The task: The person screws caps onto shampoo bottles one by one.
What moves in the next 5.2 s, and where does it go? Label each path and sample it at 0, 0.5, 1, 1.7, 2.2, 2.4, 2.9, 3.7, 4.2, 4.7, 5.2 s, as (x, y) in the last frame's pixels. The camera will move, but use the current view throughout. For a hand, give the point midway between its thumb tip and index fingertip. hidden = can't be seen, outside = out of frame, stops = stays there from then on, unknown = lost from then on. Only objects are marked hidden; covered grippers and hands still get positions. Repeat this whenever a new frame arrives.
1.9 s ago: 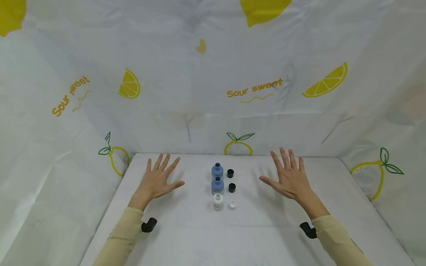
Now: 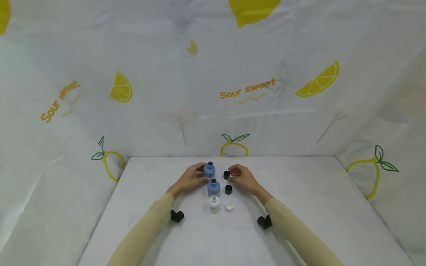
blue shampoo bottle: (210, 170) (205, 167) (202, 164) (205, 164) stops
black bottle cap: (226, 175) (227, 173) (229, 165) (218, 161) (220, 160) (217, 160) stops
left hand: (215, 173) (210, 170) (207, 167) (210, 166) stops
right hand: (234, 175) (232, 176) (233, 167) (222, 162) (222, 161) (222, 159) (219, 159) stops

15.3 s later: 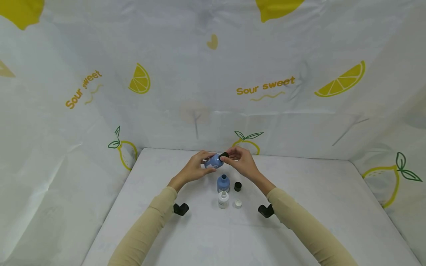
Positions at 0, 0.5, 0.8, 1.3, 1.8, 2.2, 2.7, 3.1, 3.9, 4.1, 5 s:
blue shampoo bottle: (215, 161) (215, 162) (215, 162) (215, 162) (216, 162) (216, 161) (216, 162) (216, 162) (217, 161) (217, 161) (222, 168)
right hand: (228, 157) (228, 156) (228, 157) (228, 157) (229, 158) (229, 159) (229, 158) (228, 158) (229, 157) (230, 156) (242, 159)

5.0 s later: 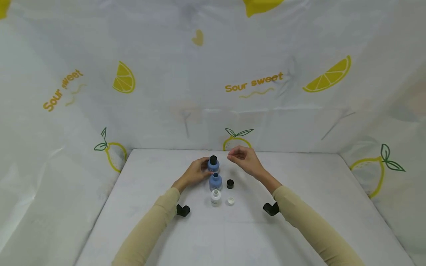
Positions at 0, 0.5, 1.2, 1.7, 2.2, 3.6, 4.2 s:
blue shampoo bottle: (216, 182) (216, 182) (216, 182) (216, 182) (216, 181) (210, 174) (211, 174)
black bottle cap: (230, 184) (230, 184) (230, 184) (230, 184) (230, 184) (228, 169) (224, 169)
left hand: (218, 166) (215, 168) (213, 184) (218, 184) (219, 184) (212, 178) (214, 179)
right hand: (233, 157) (232, 158) (234, 163) (236, 171) (238, 182) (233, 172) (229, 173)

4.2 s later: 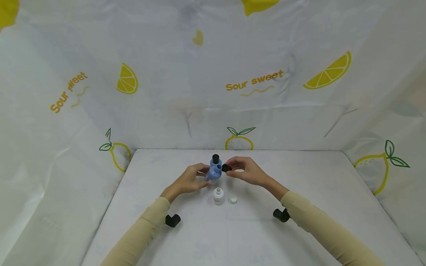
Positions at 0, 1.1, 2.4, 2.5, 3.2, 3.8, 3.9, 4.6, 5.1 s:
right hand: (231, 171) (224, 168) stops

